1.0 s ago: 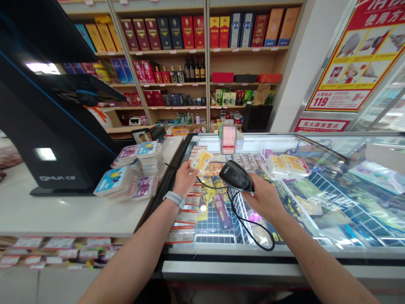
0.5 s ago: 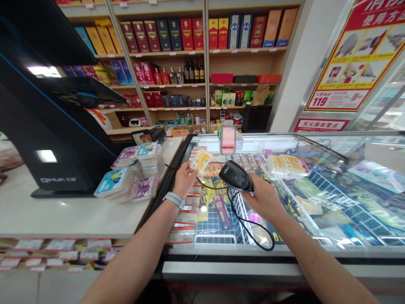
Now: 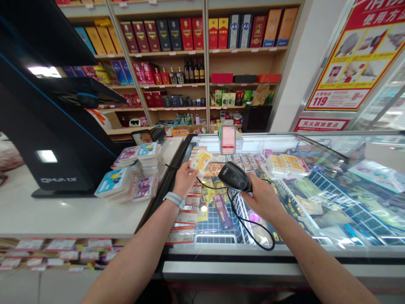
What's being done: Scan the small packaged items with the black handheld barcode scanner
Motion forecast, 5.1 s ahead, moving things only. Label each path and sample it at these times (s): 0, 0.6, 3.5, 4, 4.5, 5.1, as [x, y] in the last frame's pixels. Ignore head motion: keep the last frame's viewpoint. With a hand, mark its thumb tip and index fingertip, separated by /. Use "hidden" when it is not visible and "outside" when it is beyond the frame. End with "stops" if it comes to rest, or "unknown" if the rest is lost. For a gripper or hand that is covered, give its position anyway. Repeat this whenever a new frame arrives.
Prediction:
black handheld barcode scanner: [235, 177] [235, 177] [244, 170] [241, 171] stops
small plastic box with yellow label: [201, 160] [201, 160] [283, 160] stops
right hand: [244, 189]/[243, 185] [245, 190]/[243, 185] [252, 183]/[251, 174] [250, 184]/[249, 177] stops

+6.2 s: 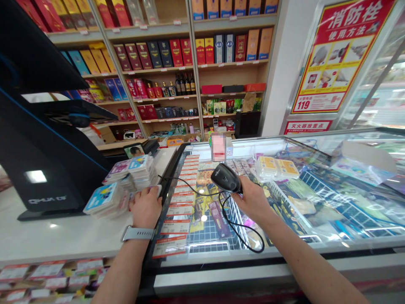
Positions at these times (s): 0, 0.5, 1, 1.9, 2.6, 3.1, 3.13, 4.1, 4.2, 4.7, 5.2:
black handheld barcode scanner: [227, 178] [226, 178] [226, 179] [225, 179] [224, 180] [224, 181] [224, 181] [228, 178] [227, 178] [221, 184] [221, 184]
small plastic box with purple label: [151, 192] [162, 189] [177, 190] [178, 193] [178, 190] [183, 187] [183, 186] [190, 168] [187, 167] [190, 169] [190, 169]
left hand: [159, 196]/[157, 188] [166, 193]/[168, 184] [175, 189]/[175, 181] [177, 202]/[173, 191] [177, 191]/[176, 186] [181, 196]/[182, 193] [182, 194]/[181, 192] [189, 173]/[187, 168] stops

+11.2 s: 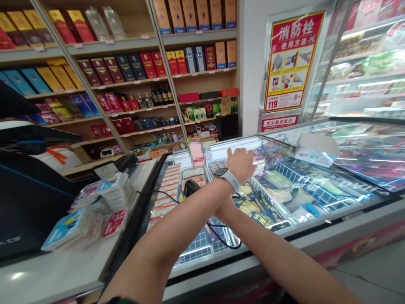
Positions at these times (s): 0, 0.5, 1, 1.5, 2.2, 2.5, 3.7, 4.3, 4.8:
black handheld barcode scanner: [192, 189] [203, 200] [195, 195] [195, 195] [196, 194] stops
small plastic box with blue label: [111, 182] [111, 182] [111, 182] [111, 182] [111, 182] [112, 184] [170, 181] [165, 185] [168, 181]
left hand: [256, 165]/[252, 156] [217, 169]/[214, 159] [171, 188]/[172, 183] [151, 192]/[153, 185] [127, 191]/[113, 177] [112, 193]/[110, 183] [167, 187]/[166, 182] [161, 187]/[161, 185] [169, 194]/[165, 186]
right hand: [203, 197]/[200, 187] [206, 201]/[203, 194] [205, 202]/[201, 195] [207, 201]/[202, 194] [207, 200]/[202, 193] [208, 200]/[203, 195] [207, 200]/[203, 193] [210, 198]/[204, 191] [208, 200]/[204, 194]

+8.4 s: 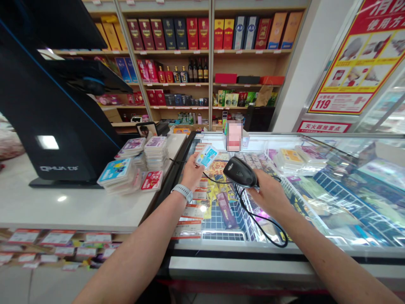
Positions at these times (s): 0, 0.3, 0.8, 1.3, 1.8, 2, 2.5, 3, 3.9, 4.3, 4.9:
black handheld barcode scanner: [240, 172] [240, 173] [240, 173] [240, 173] [239, 173] [240, 173] [242, 179] [252, 168] [357, 148] [366, 144] [350, 145]
small plastic box with blue label: [206, 155] [207, 156] [207, 156] [207, 156] [206, 155] [206, 155] [203, 139] [206, 121] [310, 107] [312, 112] [315, 119]
left hand: [205, 168]/[203, 156] [205, 168]/[204, 156] [205, 168]/[203, 156] [205, 168]/[203, 157] [205, 168]/[203, 156] [205, 167]/[201, 157] [205, 164]/[200, 157] [204, 156]/[198, 154] [292, 151]/[283, 151] unknown
right hand: [252, 185]/[248, 179] [251, 185]/[248, 178] [251, 185]/[249, 180] [250, 185]/[248, 179] [251, 185]/[247, 179] [251, 185]/[247, 177] [253, 189]/[245, 171] [266, 183]/[262, 165] [363, 146]/[348, 166] [374, 141]/[351, 163] [359, 147]/[339, 166]

